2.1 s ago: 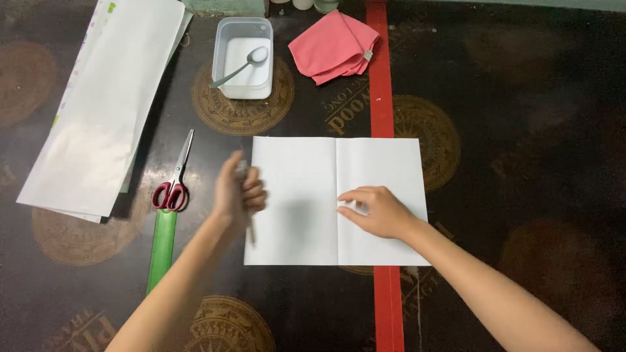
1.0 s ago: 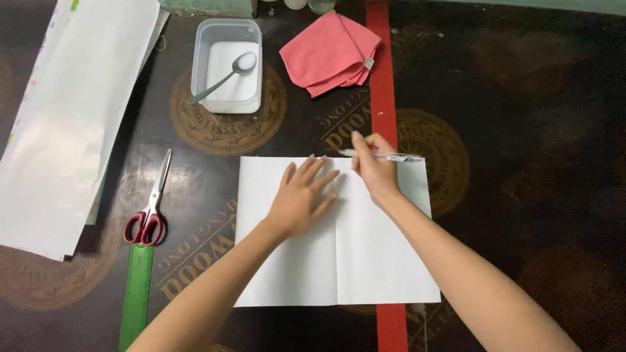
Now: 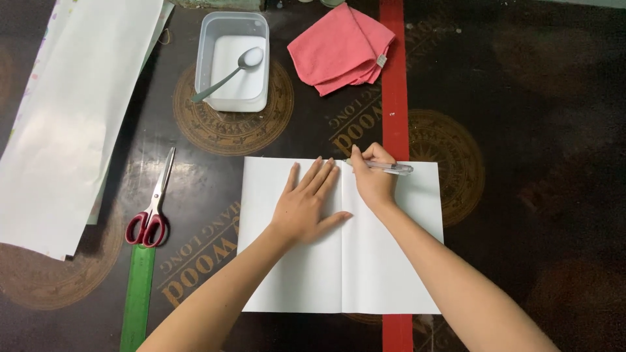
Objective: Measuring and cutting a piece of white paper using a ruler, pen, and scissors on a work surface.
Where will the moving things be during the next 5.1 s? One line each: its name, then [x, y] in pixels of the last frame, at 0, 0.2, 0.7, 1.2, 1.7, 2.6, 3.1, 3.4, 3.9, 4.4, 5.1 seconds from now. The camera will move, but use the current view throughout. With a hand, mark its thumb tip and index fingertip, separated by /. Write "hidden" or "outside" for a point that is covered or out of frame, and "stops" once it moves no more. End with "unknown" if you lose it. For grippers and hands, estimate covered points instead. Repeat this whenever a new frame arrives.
clear plastic pen: [379, 165] [379, 166] [379, 165] [385, 164] [387, 209] [383, 205] [384, 205] [384, 204] [388, 205] [387, 253] [385, 252]
right hand: [356, 149]/[359, 163] [358, 149]/[360, 163] [358, 149]/[359, 164] [359, 146]/[362, 160] [358, 188]/[363, 202] [356, 188]/[359, 204] [357, 189]/[360, 205] [357, 187]/[360, 202] [359, 182]/[363, 196] [359, 231]/[365, 250] [357, 232]/[363, 252]

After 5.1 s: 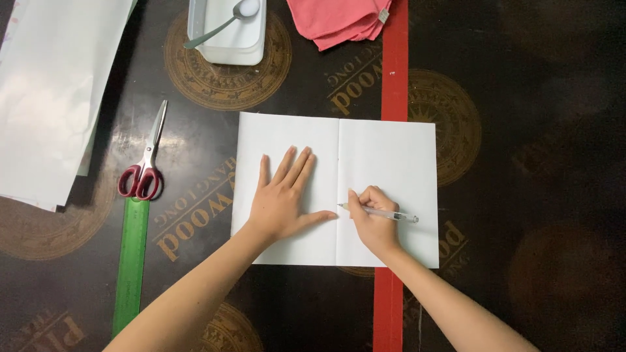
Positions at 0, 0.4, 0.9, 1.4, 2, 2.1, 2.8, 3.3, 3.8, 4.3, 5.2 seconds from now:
clear plastic pen: [379, 212] [378, 212] [380, 216] [381, 275] [378, 273] [379, 273] [378, 273] [381, 272] [377, 197] stops
green plastic ruler: [130, 271] [130, 271] [130, 271] [130, 271] [130, 271] [130, 271] [130, 271] [130, 271] [130, 271] [131, 268] [223, 237]
right hand: [352, 192]/[357, 212] [352, 194]/[357, 213] [349, 196]/[355, 211] [348, 253]/[364, 274] [350, 249]/[360, 270] [349, 250]/[361, 270] [350, 250]/[361, 271] [351, 249]/[359, 269] [357, 193]/[365, 165] stops

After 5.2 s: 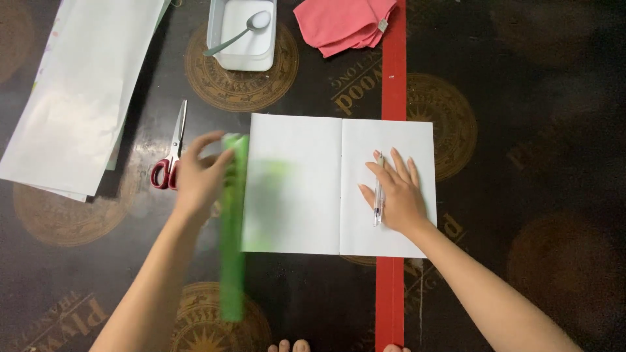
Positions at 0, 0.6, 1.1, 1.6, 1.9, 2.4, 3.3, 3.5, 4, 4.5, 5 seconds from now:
green plastic ruler: [233, 225] [312, 179] [323, 177] [322, 176] [308, 175] [276, 172] [280, 176] [292, 186] [295, 190] [301, 189] [321, 186]
left hand: [236, 151]/[225, 133] [324, 159]/[329, 124] [338, 184]/[335, 126] [339, 183]/[334, 125] [326, 180]/[320, 126] [289, 167]/[300, 133] [281, 155]/[277, 119] [294, 165]/[286, 122] [269, 132]/[271, 110] [325, 167]/[332, 134] [336, 152]/[331, 123]

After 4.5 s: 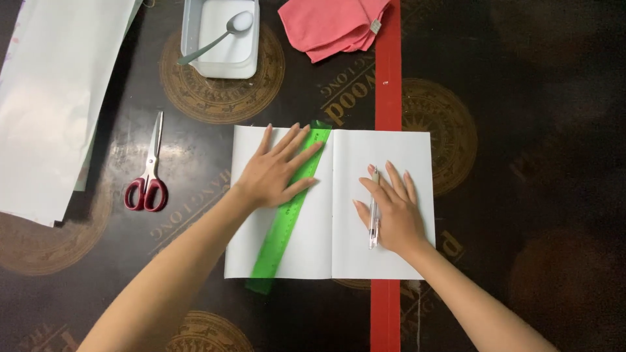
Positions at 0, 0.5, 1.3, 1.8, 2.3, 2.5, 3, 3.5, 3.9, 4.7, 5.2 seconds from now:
clear plastic pen: [374, 208] [374, 209] [375, 208] [376, 210] [392, 152] [377, 138] [373, 137] [370, 138] [369, 138] [353, 155] [359, 183]
green plastic ruler: [291, 203] [311, 200] [320, 200] stops
left hand: [316, 181]/[323, 145] [327, 166]/[322, 133] [334, 208]/[328, 135] stops
right hand: [355, 204]/[360, 181] [355, 205]/[360, 182] [356, 204]/[360, 181] [357, 206]/[361, 181] [379, 128]/[378, 123] [355, 131]/[362, 123] [346, 134]/[348, 131] [343, 137]/[344, 133] [343, 136]/[343, 132] [339, 143]/[339, 142] [340, 170]/[342, 169]

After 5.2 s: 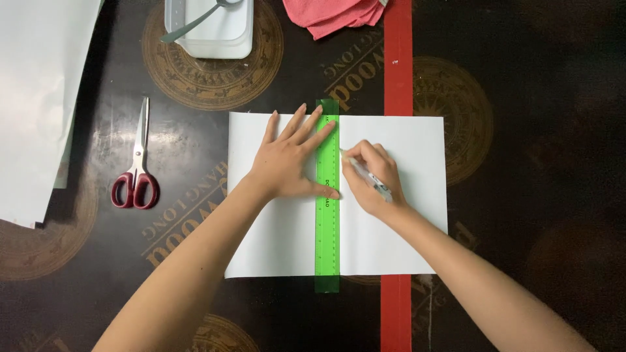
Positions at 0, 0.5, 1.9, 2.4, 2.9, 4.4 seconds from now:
clear plastic pen: [367, 175] [369, 190] [379, 204] [379, 203] [376, 187] [355, 233]
left hand: [343, 200]/[335, 124] [343, 199]/[335, 122] [335, 215]/[334, 123] [335, 215]/[334, 123] [335, 215]/[334, 123] [331, 213]/[335, 129]
right hand: [346, 161]/[348, 160] [347, 176]/[350, 176] [349, 191]/[358, 211] [348, 190]/[358, 210] [346, 178]/[356, 199] [326, 264]/[330, 214]

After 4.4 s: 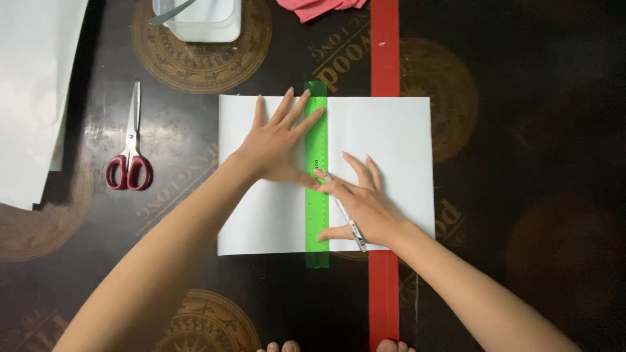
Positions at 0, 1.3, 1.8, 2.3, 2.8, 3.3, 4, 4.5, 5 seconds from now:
clear plastic pen: [344, 212] [345, 211] [367, 204] [379, 193] [368, 224] [363, 227] [356, 202] [352, 160] [386, 147]
left hand: [321, 192]/[324, 110] [322, 248]/[319, 159] stops
right hand: [316, 242]/[320, 194] [315, 239]/[317, 190] [327, 208]/[333, 176] [357, 172]/[349, 187] [335, 225]/[349, 235] [332, 228]/[347, 236] [330, 209]/[346, 218] [328, 167]/[343, 177] [365, 136]/[369, 144]

